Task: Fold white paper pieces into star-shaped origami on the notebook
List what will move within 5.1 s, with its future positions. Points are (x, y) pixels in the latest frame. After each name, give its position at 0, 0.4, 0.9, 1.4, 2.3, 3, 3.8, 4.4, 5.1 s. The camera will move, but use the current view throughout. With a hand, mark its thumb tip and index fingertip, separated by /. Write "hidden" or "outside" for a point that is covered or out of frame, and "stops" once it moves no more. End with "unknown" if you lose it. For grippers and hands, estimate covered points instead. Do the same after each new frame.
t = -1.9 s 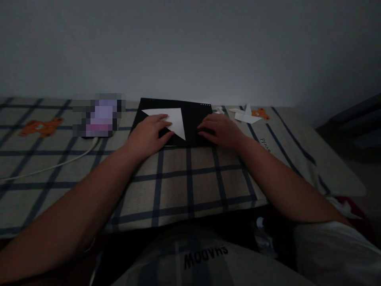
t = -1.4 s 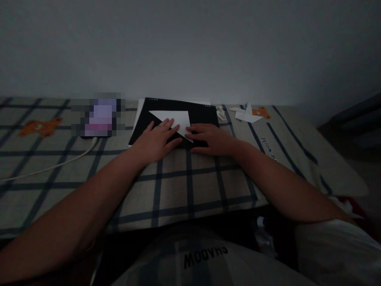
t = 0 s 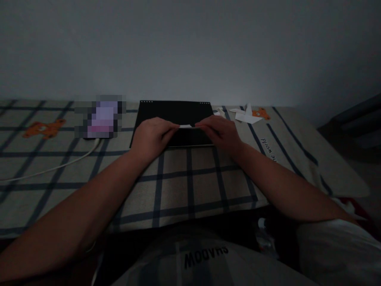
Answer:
white square paper sheet: (185, 126) (176, 114) (192, 117) (179, 115) (180, 130) (184, 131) (183, 134) (187, 132) (184, 136)
left hand: (176, 129)/(180, 129) (169, 114)/(169, 110) (189, 135)/(185, 118) (166, 115)/(165, 115) (174, 136)/(180, 133) (180, 148)/(183, 138) (173, 130)/(168, 107) (182, 139)/(183, 127) (181, 144)/(182, 133)
right hand: (199, 128)/(191, 126) (195, 125)/(194, 129) (196, 124)/(201, 128) (203, 120)/(211, 126) (195, 149)/(187, 141) (199, 135)/(201, 141) (197, 136)/(198, 137) (196, 132)/(198, 135) (195, 141)/(188, 136)

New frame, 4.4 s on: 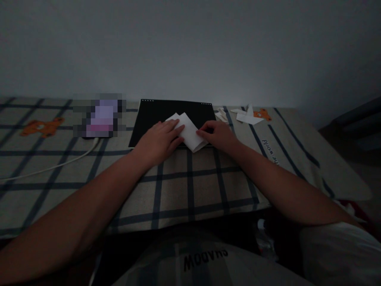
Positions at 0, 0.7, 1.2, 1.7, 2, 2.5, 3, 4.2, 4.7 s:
right hand: (197, 132)/(198, 135) (196, 141)/(188, 136) (193, 143)/(185, 133) (194, 145)/(187, 132) (194, 141)/(187, 132) (195, 140)/(187, 132) (195, 141)/(186, 133) (191, 129)/(185, 123) (190, 127)/(184, 121)

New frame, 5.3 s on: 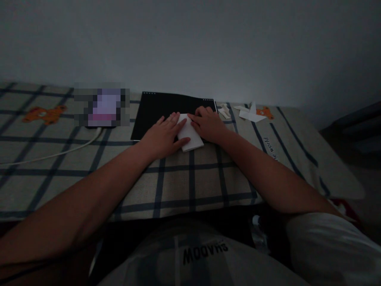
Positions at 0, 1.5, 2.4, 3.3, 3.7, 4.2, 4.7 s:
left hand: (188, 138)/(186, 120) (181, 134)/(183, 121) (181, 133)/(182, 121) (176, 129)/(182, 120) (178, 135)/(182, 120) (176, 121)/(180, 119) (175, 129)/(180, 116)
right hand: (192, 122)/(187, 116) (191, 123)/(187, 119) (190, 124)/(185, 124) stops

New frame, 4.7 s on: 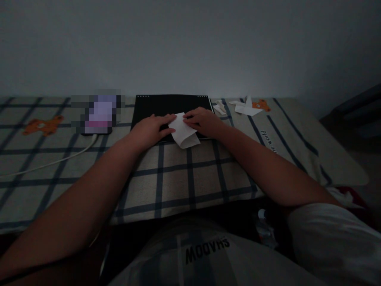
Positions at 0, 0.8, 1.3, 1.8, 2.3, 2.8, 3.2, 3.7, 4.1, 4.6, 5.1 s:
white square paper sheet: (183, 130) (182, 129) (182, 129) (183, 130) (184, 130) (182, 122) stops
left hand: (172, 130)/(176, 116) (168, 116)/(171, 108) (165, 116)/(167, 103) (175, 132)/(173, 112) (178, 138)/(177, 119) (175, 132)/(180, 126) (176, 133)/(179, 126) (176, 131)/(181, 129) (176, 131)/(181, 129) (177, 131)/(180, 129) (175, 129)/(181, 127)
right hand: (186, 122)/(182, 124) (186, 122)/(182, 124) (186, 123)/(182, 124) (186, 123)/(182, 124) (187, 123)/(182, 123) (190, 120)/(182, 114) (189, 127)/(184, 125) (189, 126)/(186, 127) (190, 128)/(186, 127) (189, 129)/(183, 128) (188, 129)/(184, 131)

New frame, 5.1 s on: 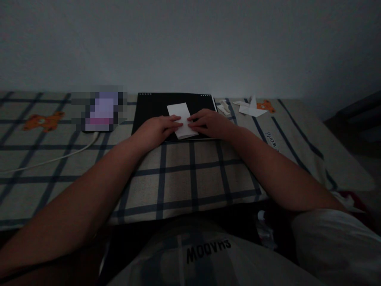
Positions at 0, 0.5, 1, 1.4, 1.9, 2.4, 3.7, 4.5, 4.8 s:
left hand: (177, 128)/(183, 126) (177, 133)/(183, 125) (178, 136)/(182, 125) (178, 138)/(183, 126) (180, 138)/(182, 126) (178, 134)/(174, 114) (173, 125)/(175, 120) (181, 138)/(182, 136) (179, 133)/(180, 134)
right hand: (191, 129)/(186, 130) (191, 128)/(187, 130) (191, 129)/(186, 130) (194, 131)/(187, 131) (193, 136)/(188, 132) (192, 133)/(187, 131) (191, 136)/(184, 127) (188, 132)/(189, 133) (187, 130)/(186, 129)

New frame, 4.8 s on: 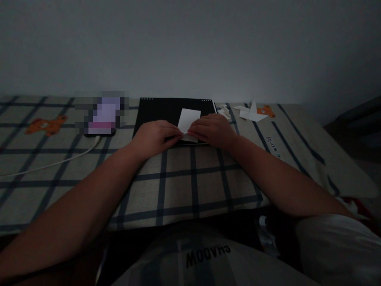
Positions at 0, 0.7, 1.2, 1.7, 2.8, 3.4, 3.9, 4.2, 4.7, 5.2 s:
white square paper sheet: (188, 125) (184, 118) (190, 121) (183, 116) (184, 121) (185, 119) (182, 115) stops
left hand: (180, 137)/(181, 138) (174, 130)/(176, 130) (177, 132)/(180, 132) (166, 121)/(165, 113) (183, 145)/(184, 132) (181, 138)/(180, 135) (176, 132)/(175, 133) (183, 135)/(192, 128) (198, 155)/(198, 134) (198, 154)/(197, 133)
right hand: (188, 134)/(187, 133) (191, 131)/(189, 131) (188, 134)/(188, 131) (196, 126)/(191, 127) (194, 141)/(188, 134) (197, 139)/(193, 137) (197, 131)/(194, 133) (195, 127)/(196, 130) (194, 125)/(190, 124) (197, 124)/(192, 124)

